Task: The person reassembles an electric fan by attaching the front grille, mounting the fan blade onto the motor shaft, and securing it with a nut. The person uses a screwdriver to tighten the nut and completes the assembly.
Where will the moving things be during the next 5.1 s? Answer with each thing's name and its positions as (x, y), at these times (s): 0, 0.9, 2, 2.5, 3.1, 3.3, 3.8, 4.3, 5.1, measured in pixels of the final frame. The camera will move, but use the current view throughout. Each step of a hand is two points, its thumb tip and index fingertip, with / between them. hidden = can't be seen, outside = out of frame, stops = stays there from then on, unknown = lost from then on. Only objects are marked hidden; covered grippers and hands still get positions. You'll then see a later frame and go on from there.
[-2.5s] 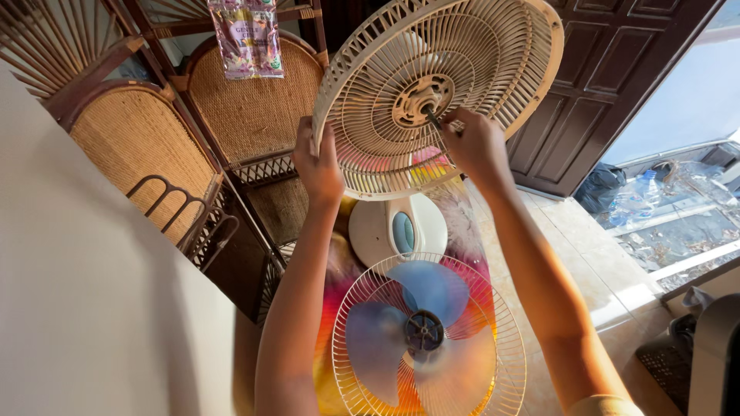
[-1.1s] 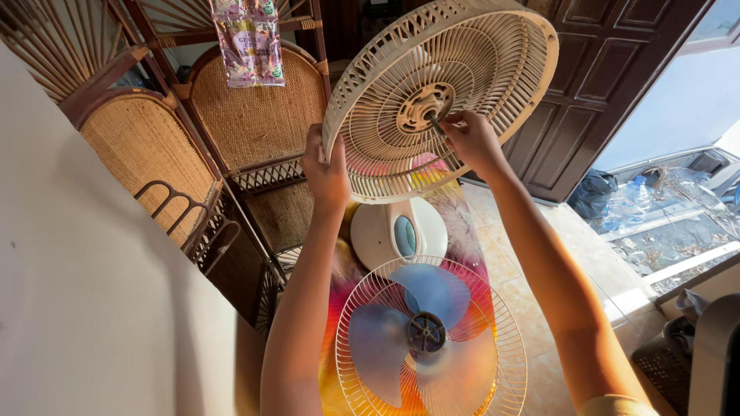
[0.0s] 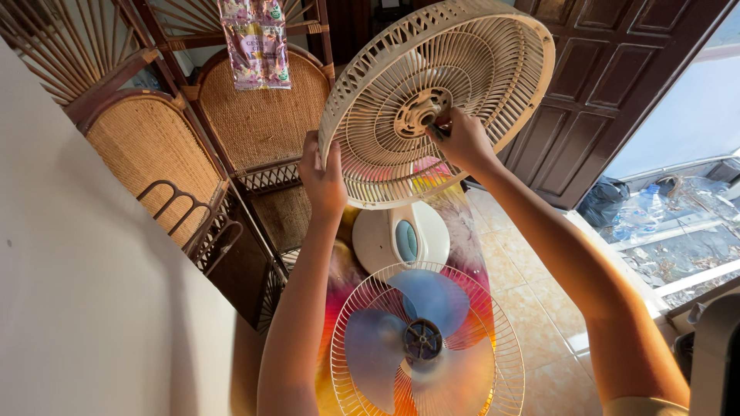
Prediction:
black-handled screwdriver: (444, 127) (472, 144) (421, 154) (419, 143) stops
right hand: (424, 130)/(437, 123) (469, 148)/(473, 146) (423, 165)/(428, 152) (422, 154)/(416, 134) (417, 161)/(415, 140) (413, 154)/(410, 143) (418, 151)/(412, 135) (413, 152)/(418, 141) (423, 155)/(415, 137)

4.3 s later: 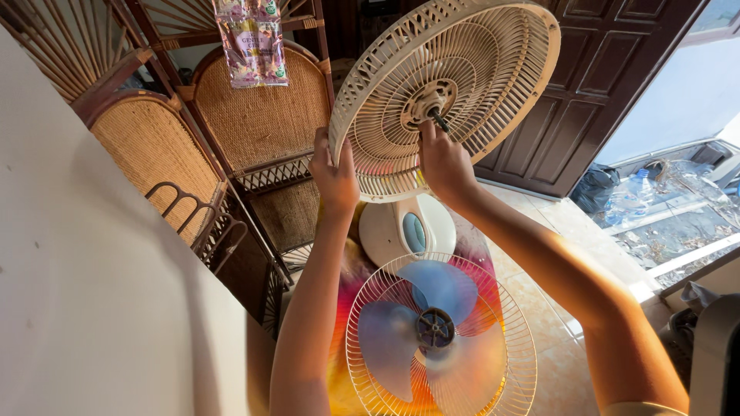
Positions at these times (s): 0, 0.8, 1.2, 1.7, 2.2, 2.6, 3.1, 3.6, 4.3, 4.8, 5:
black-handled screwdriver: (425, 132) (424, 135) (424, 136) (424, 134) (426, 144) (496, 126) (471, 108) (461, 102) (462, 98) (462, 99) (467, 102)
right hand: (422, 144)/(426, 132) (432, 146)/(424, 128) (435, 151)/(424, 130) (420, 147)/(424, 116) (432, 160)/(424, 137) (494, 141)/(501, 122) (468, 117)/(476, 100) (466, 113)/(462, 89) (454, 96)/(463, 90) (454, 100)/(462, 91) (457, 105)/(461, 97)

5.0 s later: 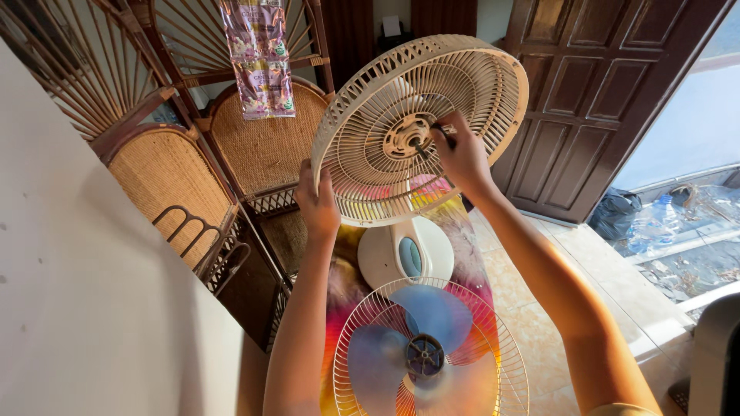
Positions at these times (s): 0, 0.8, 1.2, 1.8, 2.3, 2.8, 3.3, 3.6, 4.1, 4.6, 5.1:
black-handled screwdriver: (444, 134) (461, 158) (453, 142) (439, 130) (436, 128) (435, 129) (442, 129) stops
right hand: (434, 136)/(439, 130) (453, 160)/(461, 149) (449, 144)/(455, 139) (433, 127)/(442, 122) (432, 128)/(438, 127) (437, 138)/(435, 118) (434, 127)/(445, 125) (439, 136)/(434, 122) (435, 128)/(444, 128) (434, 135)/(434, 125) (434, 135)/(444, 132)

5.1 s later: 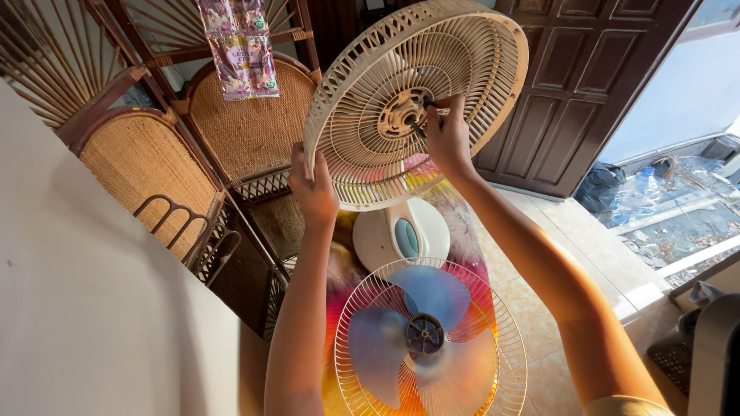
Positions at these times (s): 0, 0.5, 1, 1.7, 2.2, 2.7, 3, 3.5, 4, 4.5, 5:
black-handled screwdriver: (435, 109) (448, 125) (414, 130) (407, 113) (401, 113) (401, 115) (402, 107) (407, 124) (406, 128) (398, 126) (405, 130)
right hand: (430, 110)/(440, 107) (453, 129)/(446, 122) (417, 141)/(412, 126) (415, 103)/(407, 97) (392, 114)/(401, 104) (409, 126)/(398, 108) (396, 105)/(405, 92) (408, 138)/(404, 118) (405, 142)/(396, 129) (399, 137)/(389, 122) (408, 136)/(397, 117)

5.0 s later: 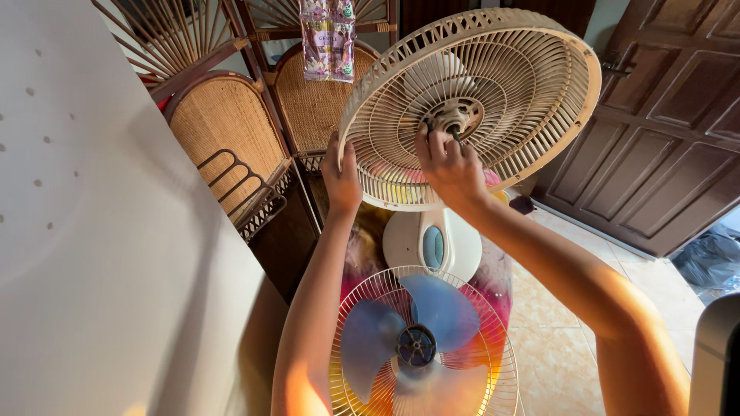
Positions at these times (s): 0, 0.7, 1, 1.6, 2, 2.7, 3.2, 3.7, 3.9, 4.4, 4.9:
black-handled screwdriver: (437, 139) (447, 143) (488, 169) (449, 291) (457, 304) (507, 311) (512, 322) (530, 307) (564, 302) (584, 295) (579, 286)
blue three-wing fan blade: (416, 347) (416, 347) (416, 347) (416, 347) (416, 347) (436, 334) (472, 275) (504, 259) (533, 251) (556, 247) (556, 251)
left hand: (347, 144)/(349, 131) (346, 144)/(346, 132) (352, 147)/(352, 129) (433, 265)/(442, 273) (416, 274)/(414, 264) (440, 360)/(428, 310) (469, 289)/(470, 261) (496, 255)/(502, 247) (527, 244)/(533, 237) (550, 241)/(556, 234) (545, 246)/(551, 243)
right hand: (439, 145)/(431, 124) (447, 145)/(455, 142) (484, 173)/(498, 169) (457, 292)/(439, 297) (470, 308)/(457, 321) (515, 312)/(498, 322) (512, 331)/(512, 308) (527, 313)/(528, 289) (563, 308)/(565, 286) (581, 303)/(585, 282) (576, 292)/(576, 271)

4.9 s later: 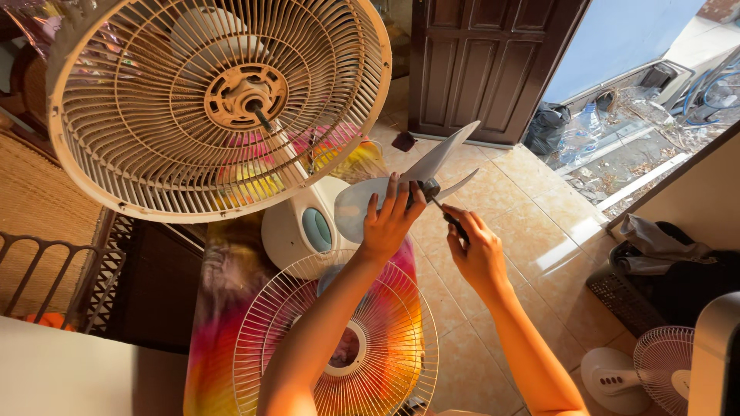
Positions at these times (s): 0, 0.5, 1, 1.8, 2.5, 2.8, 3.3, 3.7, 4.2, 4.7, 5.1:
black-handled screwdriver: (452, 222) (448, 219) (449, 222) (457, 218) (480, 197) (464, 199) (368, 285) (319, 311) (325, 311) (323, 314) (320, 316)
blue three-wing fan blade: (423, 191) (422, 191) (423, 192) (447, 189) (423, 195) (410, 201) (312, 272) (260, 307) (250, 316) (243, 322) (236, 321)
left hand: (410, 192)/(413, 188) (407, 193)/(410, 190) (408, 193)/(411, 186) (442, 204)/(437, 178) (439, 205)/(407, 206) (409, 210)/(398, 213) (304, 298)/(302, 292) (267, 329)/(260, 305) (260, 331)/(257, 309) (259, 334)/(260, 305) (255, 335)/(256, 306)
right hand: (451, 228)/(445, 207) (446, 224)/(442, 204) (445, 223)/(437, 203) (452, 224)/(448, 202) (454, 201)/(460, 182) (447, 204)/(443, 201) (373, 300)/(368, 288) (330, 322)/(302, 305) (330, 319)/(308, 305) (330, 324)/(308, 307) (329, 322)/(298, 310)

